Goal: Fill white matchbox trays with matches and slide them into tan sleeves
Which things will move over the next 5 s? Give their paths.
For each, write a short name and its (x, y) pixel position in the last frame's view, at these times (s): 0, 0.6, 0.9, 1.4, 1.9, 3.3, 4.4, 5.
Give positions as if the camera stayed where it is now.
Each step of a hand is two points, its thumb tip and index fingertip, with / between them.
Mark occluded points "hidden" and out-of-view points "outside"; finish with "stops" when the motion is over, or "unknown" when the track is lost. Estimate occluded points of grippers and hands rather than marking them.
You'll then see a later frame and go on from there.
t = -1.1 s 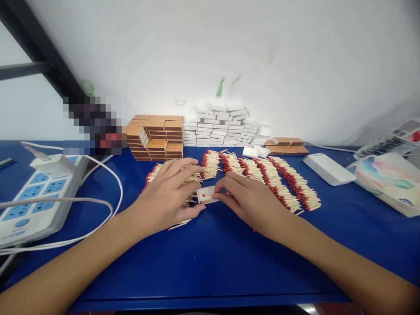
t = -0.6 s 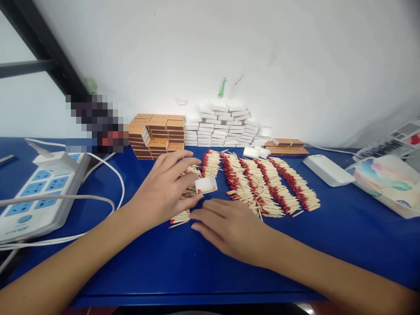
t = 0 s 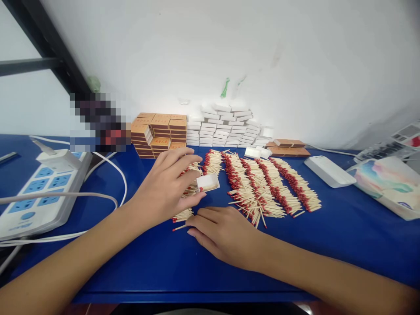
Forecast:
white matchbox tray: (208, 183) (208, 184) (209, 186) (212, 191) (208, 181) (208, 184) (213, 196) (211, 183)
small bunch of red-tipped matches: (182, 227) (184, 231) (195, 228) (212, 194) hidden hidden hidden hidden
small bunch of red-tipped matches: hidden hidden hidden hidden hidden (201, 215) (214, 199) hidden
left hand: (203, 190)/(201, 178) (202, 190)/(203, 179) (204, 192)/(203, 181) (210, 195)/(207, 186) (204, 187)/(203, 177) (204, 190)/(202, 179) (210, 202)/(207, 192) (205, 190)/(205, 178)
right hand: (191, 231)/(189, 227) (190, 230)/(194, 230) (199, 223)/(205, 224) (219, 188)/(221, 190) (197, 224)/(194, 222) (205, 212)/(209, 212) (223, 198)/(225, 200) (209, 213)/(209, 213)

